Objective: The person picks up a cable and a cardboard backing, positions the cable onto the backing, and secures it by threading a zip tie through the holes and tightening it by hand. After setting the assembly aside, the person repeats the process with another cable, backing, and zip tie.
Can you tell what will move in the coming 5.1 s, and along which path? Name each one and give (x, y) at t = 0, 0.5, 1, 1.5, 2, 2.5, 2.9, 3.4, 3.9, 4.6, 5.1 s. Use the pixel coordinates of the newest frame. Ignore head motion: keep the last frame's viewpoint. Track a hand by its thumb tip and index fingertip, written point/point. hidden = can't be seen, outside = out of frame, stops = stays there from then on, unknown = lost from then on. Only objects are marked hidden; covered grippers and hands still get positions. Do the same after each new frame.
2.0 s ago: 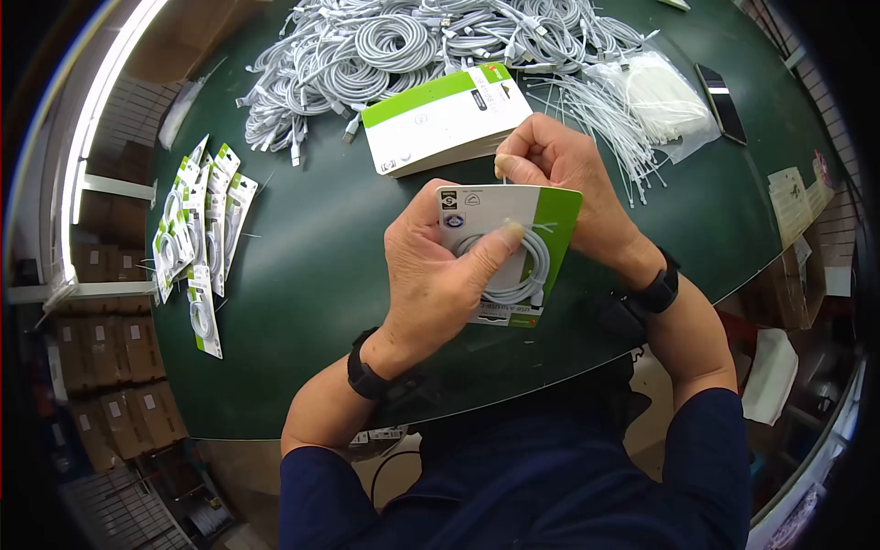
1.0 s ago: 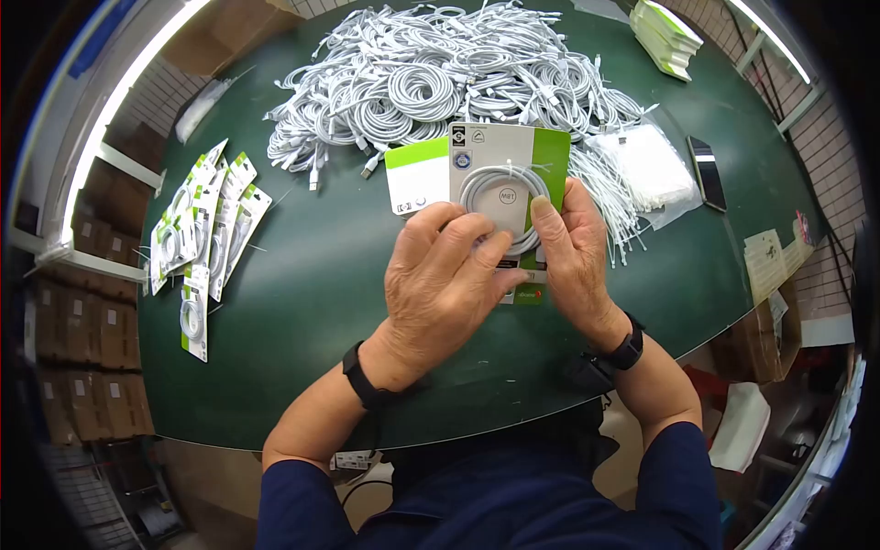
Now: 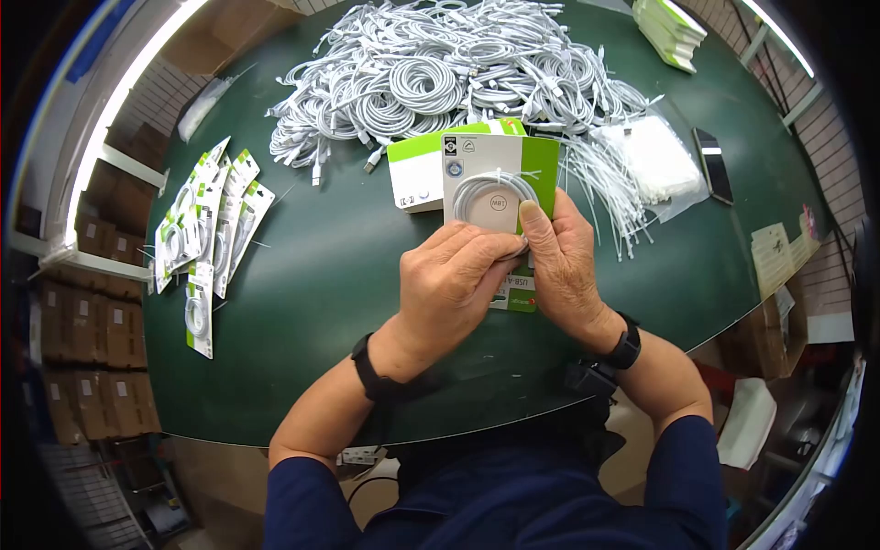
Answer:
green and white card with cable tied on: (496, 217) (507, 216) (500, 217) (480, 226) (476, 229) (477, 234) (473, 232) (477, 227) (487, 224) (207, 202) (186, 194)
left hand: (508, 260)/(514, 246) (493, 269)/(496, 265) (477, 216)/(451, 184) (454, 204)/(439, 199) (456, 205)/(448, 191) (467, 212)/(453, 201) (464, 215)/(438, 181) (457, 212)/(451, 199) (475, 237)/(476, 220) (183, 225)/(197, 217) (347, 149)/(347, 131)
right hand: (527, 199)/(508, 196) (539, 197)/(519, 195) (520, 205)/(518, 189) (492, 224)/(493, 199) (490, 224)/(487, 199) (493, 210)/(529, 154) (492, 214)/(498, 187) (495, 210)/(502, 202) (508, 203)/(512, 198) (491, 224)/(485, 223) (477, 247)/(475, 248)

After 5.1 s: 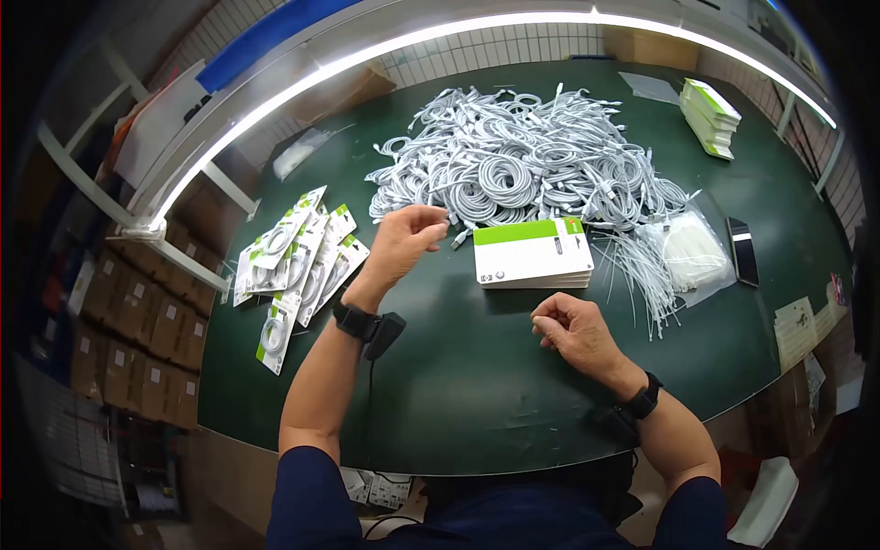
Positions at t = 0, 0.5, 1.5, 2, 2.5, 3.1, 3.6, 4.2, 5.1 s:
coiled white USB cable: hidden (498, 184) (522, 305) (534, 332) (569, 261) (530, 306) (510, 320) (510, 337) (517, 346)
left hand: (444, 228)/(444, 213) (494, 205)/(500, 185) (510, 292)/(522, 276) (528, 318)/(533, 312) (541, 290)/(563, 278) (487, 279)/(517, 285) (506, 316)/(496, 289) (507, 310)/(515, 297) (521, 345)/(523, 316)
right hand: (537, 320)/(535, 321) (536, 330)/(536, 325) (570, 301)/(533, 316) (560, 310)/(541, 307) (606, 267)/(576, 254) (559, 290)/(540, 276) (540, 305)/(521, 295) (522, 340)/(526, 339) (531, 335)/(537, 360)

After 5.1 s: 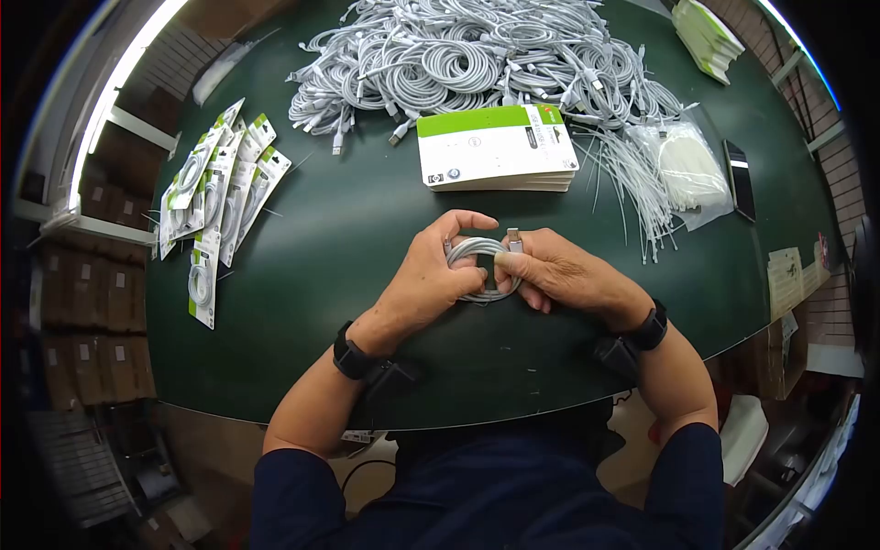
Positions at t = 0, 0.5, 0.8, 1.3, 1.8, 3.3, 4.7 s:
coiled white USB cable: (483, 269) (488, 278) (487, 274) (501, 217) (520, 194) (523, 219) (594, 133)
left hand: (487, 267)/(487, 228) (477, 261)/(477, 244) (484, 253)/(477, 238) (490, 211)/(473, 112) (533, 263)/(570, 200) (511, 275)/(542, 265) (493, 182)/(500, 104)
right hand: (501, 256)/(510, 287) (492, 288)/(504, 283) (492, 285)/(496, 277) (526, 220)/(519, 252) (551, 203)/(529, 195) (537, 270)/(534, 244) (593, 179)/(600, 166)

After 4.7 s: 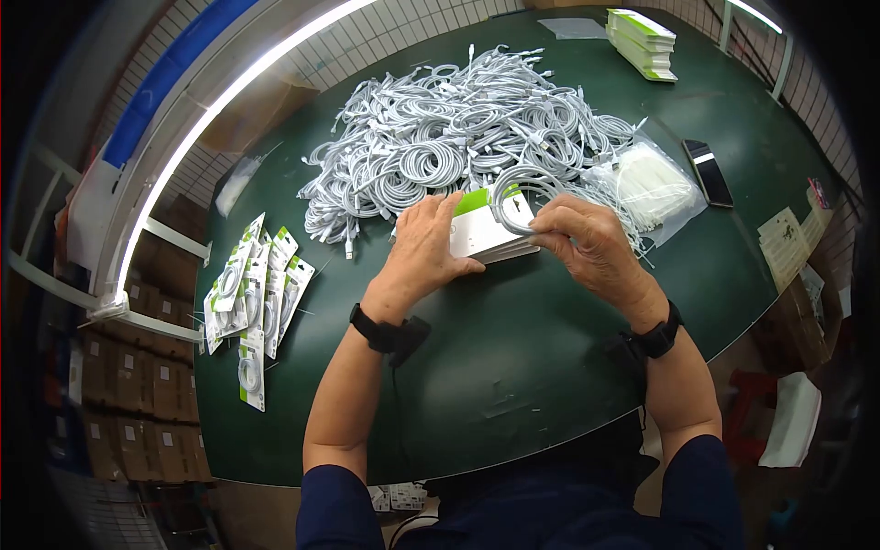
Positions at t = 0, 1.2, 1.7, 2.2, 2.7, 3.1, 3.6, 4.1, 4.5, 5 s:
coiled white USB cable: (527, 201) (480, 255) (462, 309) (470, 297) (460, 313) (461, 319) (461, 319) (465, 318) (449, 316) (462, 296)
green and white cardboard backing: (477, 224) (466, 317) (450, 347) (459, 317) (448, 327) (453, 332) (453, 334) (456, 323) (458, 318) (466, 296)
left hand: (473, 260)/(461, 194) (470, 324)/(461, 318) (450, 345)/(476, 338) (473, 338)/(487, 328) (461, 329)/(470, 318) (458, 324)/(458, 313) (455, 321)/(457, 309) (459, 325)/(458, 310) (442, 316)/(431, 302) (453, 299)/(441, 286)
right hand: (536, 238)/(538, 227) (490, 293)/(492, 282) (486, 342)/(481, 337) (489, 336)/(487, 323) (479, 352)/(474, 338) (479, 357)/(469, 339) (476, 353)/(467, 339) (477, 356)/(474, 343) (512, 279)/(511, 266) (568, 221)/(570, 214)

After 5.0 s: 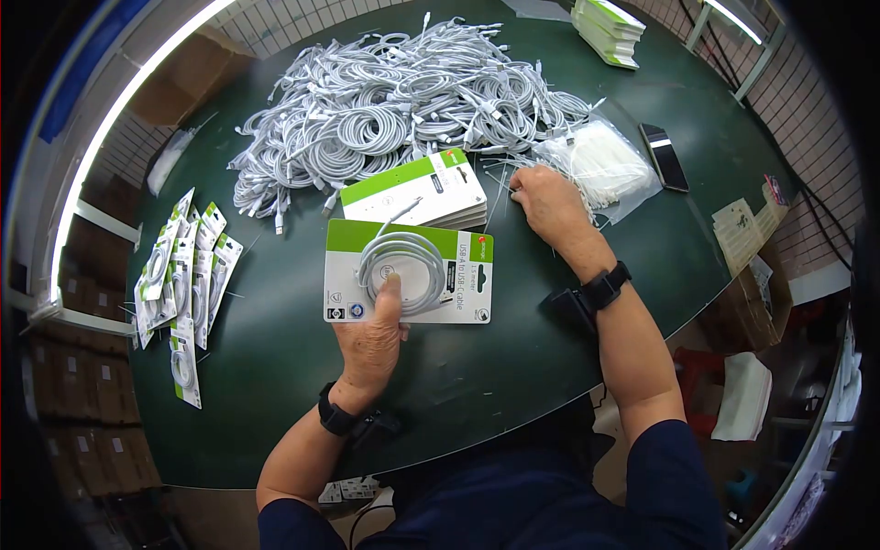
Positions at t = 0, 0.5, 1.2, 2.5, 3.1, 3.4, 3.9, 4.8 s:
coiled white USB cable: (403, 272) (412, 293) (445, 341) hidden hidden hidden hidden (410, 217)
green and white cardboard backing: (408, 272) (407, 284) (432, 318) (475, 416) (478, 413) (474, 413) (479, 401) (410, 211)
white zip tie: hidden (542, 203) (520, 175) (487, 346) (484, 348) (474, 370) (474, 340) hidden
left hand: (393, 275)/(380, 262) (398, 300)/(386, 282) (439, 350)/(420, 316) (450, 416)/(461, 390) (455, 410)/(468, 388) (447, 401)/(467, 379) (456, 391)/(471, 376) (401, 222)/(384, 206)
right hand: (517, 194)/(519, 187) (534, 184)/(540, 180) (514, 169)/(520, 168) (457, 368)/(459, 348) (456, 364)/(462, 351) (465, 368)/(459, 366) (464, 372)/(458, 362) (452, 280)/(432, 269)

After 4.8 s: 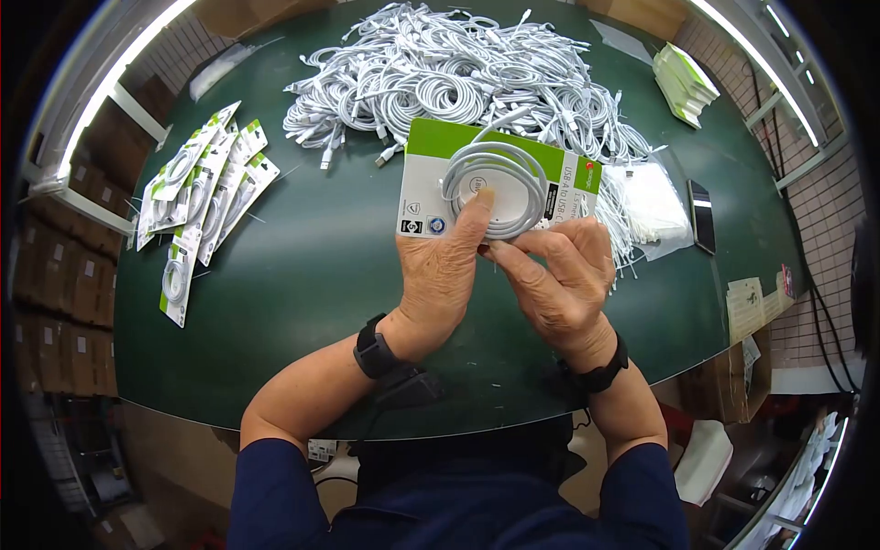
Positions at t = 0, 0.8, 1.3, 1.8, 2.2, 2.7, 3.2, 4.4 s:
coiled white USB cable: (495, 190) (491, 189) (500, 198) (504, 198) (513, 199) (511, 192) (511, 192) (524, 203)
green and white cardboard backing: (498, 184) (488, 183) (494, 189) (497, 192) (507, 193) (508, 182) (509, 182) (518, 195)
white zip tie: hidden (490, 270) (487, 275) (508, 251) (515, 254) (500, 272) (505, 280) (544, 232)
left hand: (487, 192)/(471, 171) (482, 192)/(466, 164) (491, 203)/(474, 172) (492, 207)/(483, 187) (500, 208)/(492, 182) (499, 197)/(492, 168) (502, 195)/(491, 166) (514, 216)/(507, 191)
right hand: (512, 264)/(502, 247) (503, 264)/(497, 249) (496, 269)/(492, 254) (508, 247)/(510, 234) (518, 241)/(520, 239) (505, 261)/(507, 251) (504, 272)/(511, 264) (529, 233)/(543, 232)

